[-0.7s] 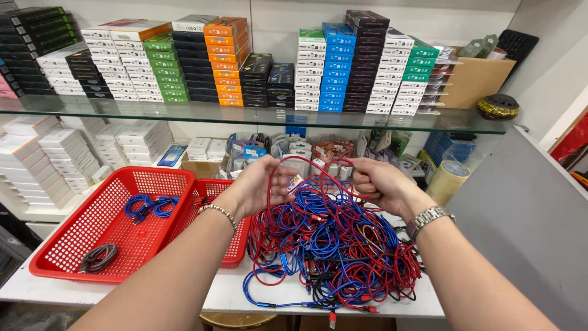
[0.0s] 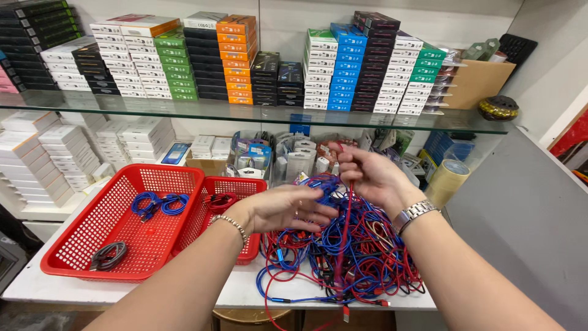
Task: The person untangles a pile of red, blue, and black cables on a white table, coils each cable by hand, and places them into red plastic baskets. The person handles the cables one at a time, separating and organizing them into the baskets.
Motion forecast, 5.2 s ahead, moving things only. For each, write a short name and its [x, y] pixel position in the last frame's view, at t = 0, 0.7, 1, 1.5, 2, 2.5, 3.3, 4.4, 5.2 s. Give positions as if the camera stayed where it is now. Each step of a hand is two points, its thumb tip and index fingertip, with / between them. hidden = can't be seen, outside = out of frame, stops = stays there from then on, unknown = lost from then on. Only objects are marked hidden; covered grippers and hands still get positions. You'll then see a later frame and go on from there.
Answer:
red charging cable: [350, 195] [342, 138] [348, 156] [305, 189] [305, 218] [318, 176] [358, 138] [336, 167] [344, 170]
left hand: [320, 191]/[326, 193] [322, 168]/[329, 173] [319, 210]/[321, 202] [285, 193]/[287, 184] [286, 187]/[288, 179] [291, 190]/[293, 182] [330, 181]/[332, 174] [325, 179]/[329, 194] [337, 164]/[343, 193]
right hand: [343, 145]/[328, 146] [370, 168]/[355, 167] [368, 132]/[354, 133] [398, 182]/[403, 175] [318, 217]/[328, 226] [353, 168]/[344, 181] [392, 142]/[378, 153] [380, 162]/[369, 170] [395, 156]/[388, 162]

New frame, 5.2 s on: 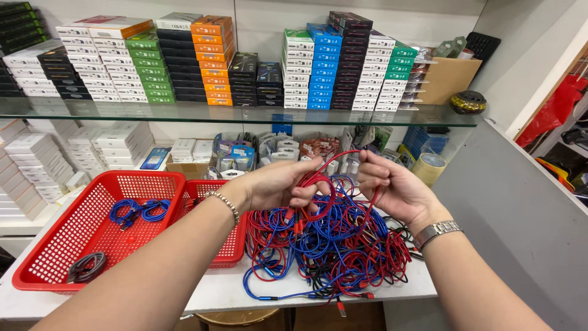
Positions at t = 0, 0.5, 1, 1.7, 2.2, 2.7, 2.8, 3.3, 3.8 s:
red charging cable: [324, 167] [311, 174] [314, 141] [301, 148] [331, 163] [284, 155] [291, 157] [314, 204] [313, 199]
left hand: [318, 162]/[325, 189] [319, 167]/[317, 181] [316, 123]/[325, 123] [313, 133]/[323, 146] [316, 138]/[321, 151] [296, 154]/[293, 161] [302, 157]/[299, 167] [319, 177]/[318, 188] [311, 192]/[310, 186]
right hand: [373, 152]/[367, 157] [339, 180]/[321, 189] [324, 206]/[308, 218] [315, 208]/[296, 226] [338, 189]/[333, 195] [306, 191]/[304, 185] [306, 185]/[307, 182] [321, 184]/[312, 190] [317, 193]/[316, 196]

